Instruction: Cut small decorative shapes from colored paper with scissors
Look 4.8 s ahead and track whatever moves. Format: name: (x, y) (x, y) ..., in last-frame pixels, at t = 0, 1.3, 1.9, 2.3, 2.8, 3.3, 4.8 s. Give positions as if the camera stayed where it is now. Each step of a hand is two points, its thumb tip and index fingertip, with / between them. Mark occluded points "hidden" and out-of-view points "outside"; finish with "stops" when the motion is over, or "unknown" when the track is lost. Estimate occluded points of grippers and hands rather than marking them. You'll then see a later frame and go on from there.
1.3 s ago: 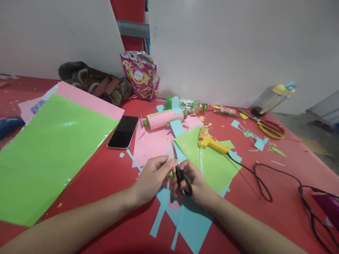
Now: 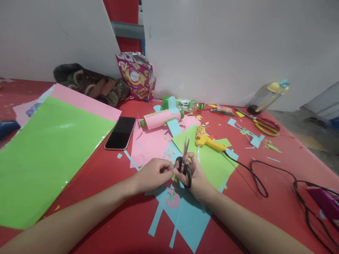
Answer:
black-handled scissors: (184, 163) (184, 165) (195, 164) (198, 167) (196, 170) (195, 170) (193, 173)
small pink paper piece: (174, 170) (172, 154) (183, 132) (192, 144) (189, 149) (189, 150) (187, 153)
left hand: (174, 172)/(169, 180) (171, 152)/(165, 164) (184, 132)/(178, 144) (191, 144)/(180, 154) (188, 149)/(180, 162) (189, 150)/(181, 163) (187, 153)/(178, 166)
right hand: (173, 176)/(185, 162) (174, 176)/(186, 165) (200, 177)/(194, 167) (208, 183)/(198, 173) (208, 186)/(197, 176) (208, 185)/(197, 177) (203, 186)/(196, 178)

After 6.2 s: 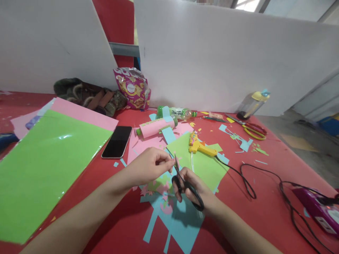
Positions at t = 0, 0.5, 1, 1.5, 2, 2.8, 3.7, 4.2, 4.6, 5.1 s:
left hand: (176, 163)/(169, 174) (178, 162)/(170, 173) (179, 160)/(174, 173) (178, 160)/(174, 173) (182, 158)/(179, 174) (182, 159)/(179, 177) (182, 161)/(178, 179) stops
right hand: (188, 192)/(185, 183) (188, 190)/(184, 183) (189, 187)/(184, 182) stops

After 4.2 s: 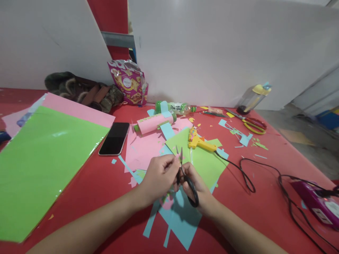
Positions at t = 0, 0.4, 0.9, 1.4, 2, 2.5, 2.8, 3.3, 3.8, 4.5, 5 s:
black-handled scissors: (183, 172) (183, 173) (184, 173) (183, 172) (181, 171) (192, 165) (188, 170) (194, 164) (199, 162) (197, 164) (195, 164)
small pink paper piece: (179, 157) (179, 158) (179, 159) (179, 158) (178, 157) (180, 173) (179, 181) hidden hidden hidden hidden
left hand: (180, 158)/(176, 175) (181, 158)/(177, 177) (181, 159)/(178, 177) (180, 159)/(176, 176) (178, 158)/(168, 172) (181, 172)/(164, 178) (177, 182)/(164, 187) (170, 171)/(167, 179) (182, 172)/(177, 178) (184, 166)/(174, 175) (180, 166)/(173, 174)
right hand: (186, 183)/(183, 177) (186, 182)/(183, 178) (188, 183)/(183, 178) (185, 183)/(183, 178) (183, 181)/(184, 177) (184, 175)/(193, 167) (176, 184)/(190, 170) (181, 169)/(195, 164) (186, 165)/(200, 162) (184, 168)/(198, 163) (181, 169)/(196, 164)

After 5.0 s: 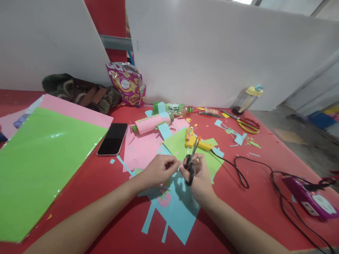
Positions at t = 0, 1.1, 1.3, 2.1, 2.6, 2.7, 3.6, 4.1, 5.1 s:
black-handled scissors: (191, 162) (176, 170) stops
small green paper piece: (180, 163) (172, 151) (173, 151) (173, 152) (173, 151) (173, 151) (172, 152) stops
left hand: (177, 163)/(170, 171) (169, 152)/(166, 161) (170, 152)/(167, 161) (170, 152)/(166, 162) (170, 152)/(167, 162) (170, 152)/(167, 161) (170, 152)/(166, 162) (170, 152)/(167, 163) (169, 155)/(165, 165)
right hand: (177, 166)/(192, 161) (180, 179)/(178, 172) (181, 179)/(179, 173) (181, 178)/(179, 173) (180, 177)/(179, 174) (180, 178)/(179, 174) (180, 179)/(179, 174) (180, 180)/(179, 174) (179, 182)/(178, 175)

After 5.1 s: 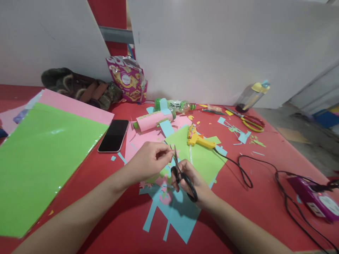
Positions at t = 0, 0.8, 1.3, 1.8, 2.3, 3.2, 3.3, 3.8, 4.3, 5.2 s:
left hand: (171, 153)/(167, 164) (172, 154)/(169, 164) (175, 152)/(172, 164) (176, 152)/(173, 164) (177, 153)/(173, 165) (178, 154)/(175, 166) (178, 154)/(175, 167) (179, 154)/(175, 170) stops

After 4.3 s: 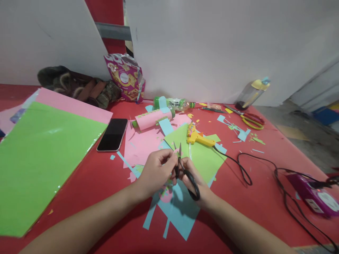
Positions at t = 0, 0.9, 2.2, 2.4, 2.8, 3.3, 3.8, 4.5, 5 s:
black-handled scissors: (181, 167) (181, 168) (181, 167) (181, 167) (180, 167) (187, 162) (188, 163) (191, 160) (191, 159)
small green paper piece: (177, 152) (178, 153) (178, 154) (178, 154) (178, 154) (179, 162) (176, 173) (180, 164) (179, 161)
left hand: (178, 154)/(172, 169) (179, 154)/(174, 170) (179, 156)/(173, 172) (178, 156)/(173, 171) (178, 155)/(173, 171) (177, 162)/(172, 174) (170, 175)/(163, 179) (178, 165)/(175, 174) (177, 160)/(174, 168)
right hand: (186, 177)/(183, 171) (184, 176)/(182, 172) (184, 177)/(181, 173) (182, 176)/(180, 173) (182, 177)/(181, 173) (187, 167)/(186, 164) (174, 176)/(188, 164) (179, 166)/(193, 161) (179, 167)/(192, 161)

